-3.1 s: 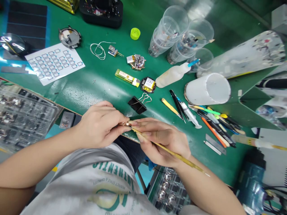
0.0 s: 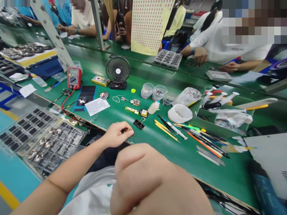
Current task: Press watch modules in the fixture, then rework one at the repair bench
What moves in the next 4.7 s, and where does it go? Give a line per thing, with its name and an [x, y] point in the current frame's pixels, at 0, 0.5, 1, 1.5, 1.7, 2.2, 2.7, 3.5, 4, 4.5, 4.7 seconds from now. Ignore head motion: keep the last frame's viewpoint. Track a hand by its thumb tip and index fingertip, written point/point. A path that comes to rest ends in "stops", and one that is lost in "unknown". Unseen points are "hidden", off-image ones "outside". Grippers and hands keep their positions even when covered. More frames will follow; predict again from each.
rose-gold watch module: [126, 130] [126, 131] [126, 131] [128, 127] [132, 130] [131, 131] [132, 134] [133, 137] [133, 137] [135, 140] [141, 136]
left hand: [132, 131]/[130, 133] [132, 131]/[130, 134] [131, 131]/[130, 132] [131, 125]/[129, 127] [134, 129]/[132, 130] [135, 132]/[133, 131] [133, 136]/[135, 132] [134, 139]/[139, 134] [134, 139]/[139, 135] [139, 138]/[139, 141] [143, 138]/[144, 139]

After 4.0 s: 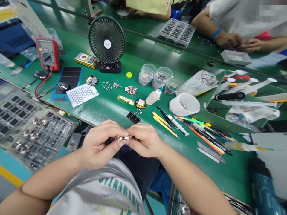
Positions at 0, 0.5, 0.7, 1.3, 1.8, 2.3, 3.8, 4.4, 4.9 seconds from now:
rose-gold watch module: [122, 138] [128, 136] [135, 131] [132, 134] stops
yellow lighter: [126, 100] [126, 100] [126, 100] [126, 100] [127, 101] [121, 100] [163, 145] stops
left hand: [123, 141]/[129, 137] [132, 135]/[132, 137] [137, 134]/[139, 134] [127, 108]/[131, 103] [127, 102]/[127, 100] [125, 94]/[124, 101] [169, 138]/[167, 144] [167, 138]/[166, 145] [166, 137]/[165, 145]
right hand: [123, 143]/[121, 140] [163, 111]/[157, 114] [168, 97]/[163, 102] [146, 99]/[154, 93] [149, 97]/[157, 91] [247, 138]/[247, 136] [178, 172]/[176, 163] [180, 174]/[176, 162] [181, 173]/[179, 163]

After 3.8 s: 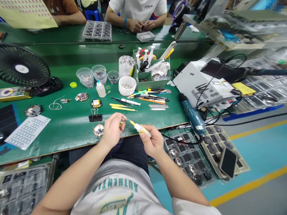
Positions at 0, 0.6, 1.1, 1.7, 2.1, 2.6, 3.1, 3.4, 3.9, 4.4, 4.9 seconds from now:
yellow lighter: [122, 121] [123, 121] [123, 121] [124, 121] [105, 132] [96, 139] hidden hidden hidden hidden hidden
small glue bottle with yellow nozzle: [142, 130] [142, 129] [143, 129] [143, 129] [144, 129] [124, 124] [119, 124] stops
left hand: [122, 114]/[125, 120] [122, 115]/[125, 120] [122, 114]/[125, 120] [122, 114]/[126, 120] [108, 129]/[113, 127] [102, 137]/[96, 127] [102, 137]/[103, 131] [101, 138]/[103, 130] [100, 139]/[104, 131] [100, 138]/[103, 130] [99, 138]/[102, 129]
right hand: [139, 132]/[138, 127] [140, 132]/[138, 127] [141, 131]/[139, 126] [140, 131]/[138, 127] [141, 131]/[138, 126] [121, 126]/[127, 122] [115, 124]/[122, 122] [115, 125]/[122, 124] [115, 126]/[122, 125] stops

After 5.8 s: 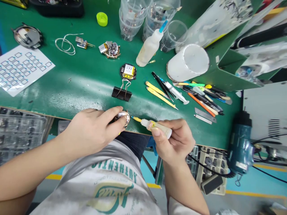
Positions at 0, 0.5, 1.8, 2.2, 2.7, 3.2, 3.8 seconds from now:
small glue bottle with yellow nozzle: [157, 128] [156, 128] [157, 128] [156, 128] [157, 128] [157, 128] [215, 118]
right hand: [149, 127]/[157, 127] [149, 127]/[157, 127] [150, 128]/[158, 127] [149, 128]/[157, 126] [150, 128]/[158, 127] [150, 128]/[158, 127] [206, 120]/[214, 113]

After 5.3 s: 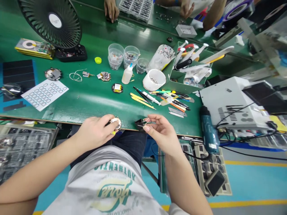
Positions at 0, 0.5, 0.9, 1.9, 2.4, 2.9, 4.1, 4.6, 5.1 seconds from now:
rose-gold watch module: [115, 124] [115, 124] [115, 124] [110, 110] [110, 110] [110, 110] [114, 113] stops
yellow lighter: [113, 133] [113, 133] [113, 132] [103, 114] [89, 100] [80, 100] stops
black binder clip: [141, 124] [139, 116] [146, 116] [163, 118] stops
teal electric screwdriver: [209, 131] [209, 131] [209, 131] [209, 131] [217, 131] [187, 133] [144, 86] [139, 86] [131, 88]
left hand: [114, 128]/[116, 123] [115, 128]/[116, 123] [115, 128]/[116, 123] [111, 120]/[111, 107] [90, 102]/[89, 93] [143, 138]/[142, 133] [115, 118]/[115, 112] stops
right hand: [143, 125]/[147, 116] [138, 119]/[143, 108] [147, 111]/[151, 108] [187, 120]/[200, 115] [198, 125]/[214, 129] unknown

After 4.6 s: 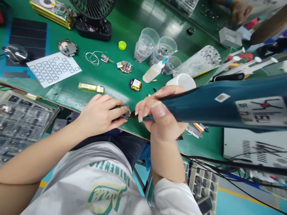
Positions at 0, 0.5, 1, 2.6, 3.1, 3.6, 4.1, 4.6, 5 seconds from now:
rose-gold watch module: [125, 112] [125, 112] [125, 112] [122, 112] [132, 126] [131, 134] [127, 136] [118, 121] [117, 118]
teal electric screwdriver: hidden [212, 107] [207, 108] hidden [226, 163] stops
left hand: [125, 118]/[126, 111] [125, 118]/[126, 111] [125, 118]/[126, 111] [125, 119]/[126, 111] [131, 134]/[137, 125] [128, 139]/[130, 135] [124, 140]/[123, 136] [119, 125]/[118, 123] [118, 121]/[117, 118]

